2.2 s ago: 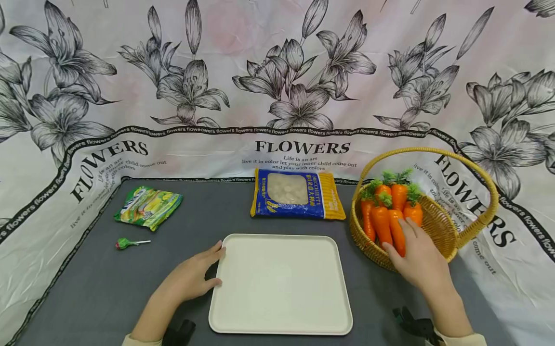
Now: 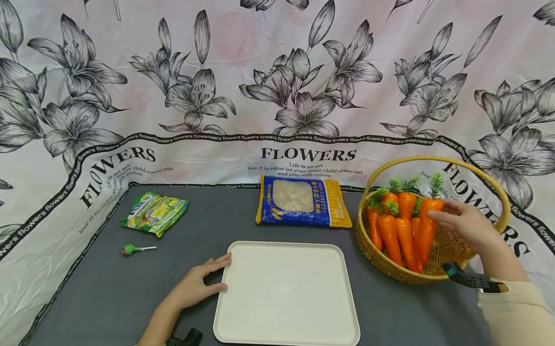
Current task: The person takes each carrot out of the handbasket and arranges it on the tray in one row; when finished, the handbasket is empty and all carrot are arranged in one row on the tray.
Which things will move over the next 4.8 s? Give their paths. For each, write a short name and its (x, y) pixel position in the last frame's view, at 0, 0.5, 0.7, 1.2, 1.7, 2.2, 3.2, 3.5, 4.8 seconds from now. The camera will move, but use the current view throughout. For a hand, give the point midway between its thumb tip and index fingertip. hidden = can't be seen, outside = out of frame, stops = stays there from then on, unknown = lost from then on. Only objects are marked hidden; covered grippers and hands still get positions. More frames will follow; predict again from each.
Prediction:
orange carrot with green top: hidden (401, 236) (379, 242) (318, 261) (270, 275) (238, 288) (232, 295) stops

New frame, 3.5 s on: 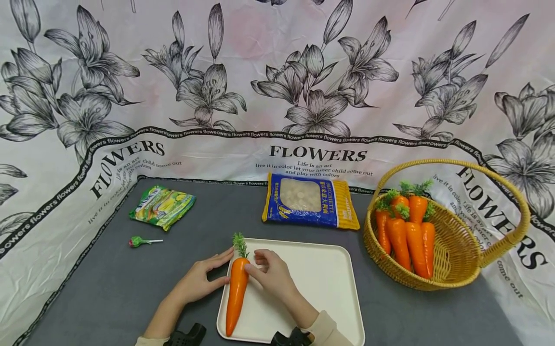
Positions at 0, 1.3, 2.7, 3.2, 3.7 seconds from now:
right hand: (254, 258) (331, 219) (434, 210) (432, 223) unknown

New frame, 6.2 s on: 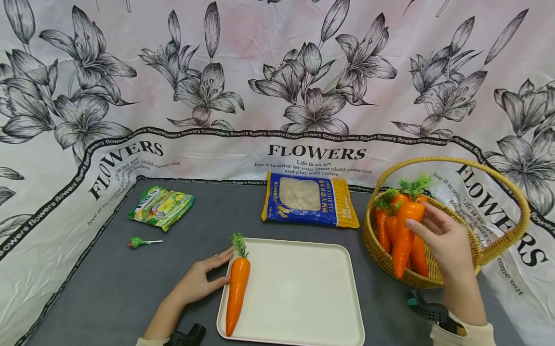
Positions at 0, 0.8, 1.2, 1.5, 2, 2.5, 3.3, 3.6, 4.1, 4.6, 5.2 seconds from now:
orange carrot with green top: (405, 234) (313, 252) (275, 269) (264, 280) (255, 293) stops
right hand: (415, 210) (319, 224) (282, 241) (269, 250) (260, 264) (260, 269) (267, 259) (274, 251) (301, 234) (344, 224) (403, 220)

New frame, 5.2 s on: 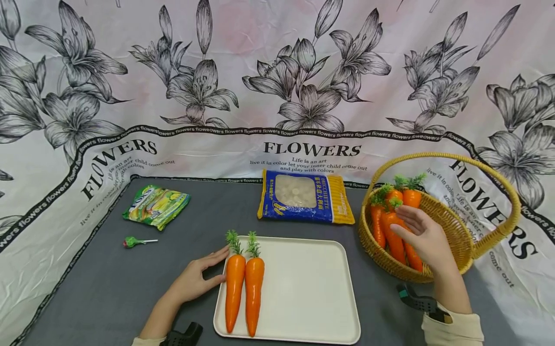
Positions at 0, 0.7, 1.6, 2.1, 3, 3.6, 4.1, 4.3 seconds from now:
orange carrot with green top: (413, 253) (413, 253) (409, 241) (410, 240) (420, 233) (409, 229) (394, 226) (378, 233)
right hand: (397, 216) (413, 210) (408, 221) (410, 220) (426, 208) (418, 207) (406, 205) (391, 211)

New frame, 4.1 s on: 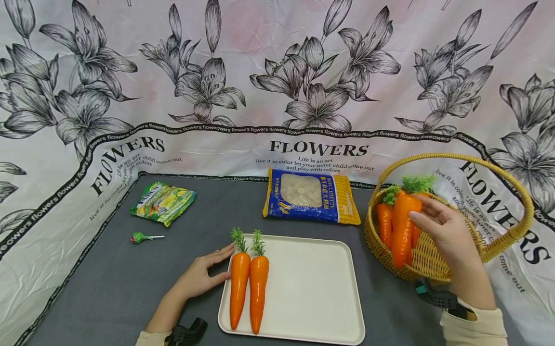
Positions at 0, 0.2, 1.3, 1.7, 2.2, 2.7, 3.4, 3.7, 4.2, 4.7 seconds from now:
orange carrot with green top: (403, 227) (387, 234) (297, 273) (283, 283) (277, 291) (278, 293) (286, 292) stops
right hand: (414, 206) (399, 212) (303, 245) (289, 257) (283, 262) (284, 264) (289, 261) (293, 260) (312, 252) (349, 236)

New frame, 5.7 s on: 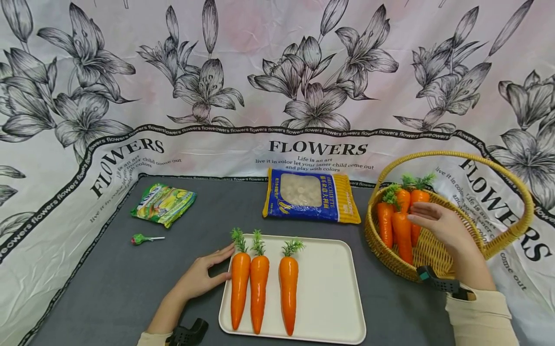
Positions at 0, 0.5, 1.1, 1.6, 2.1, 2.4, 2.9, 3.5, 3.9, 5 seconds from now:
orange carrot with green top: (402, 235) (402, 236) (403, 235) (407, 225) (407, 223) (390, 234) (351, 259) (318, 279) (307, 286) (298, 293)
right hand: (412, 209) (405, 214) (402, 217) (414, 203) (420, 201) (405, 212) (364, 234) (326, 251) (315, 259) (303, 264)

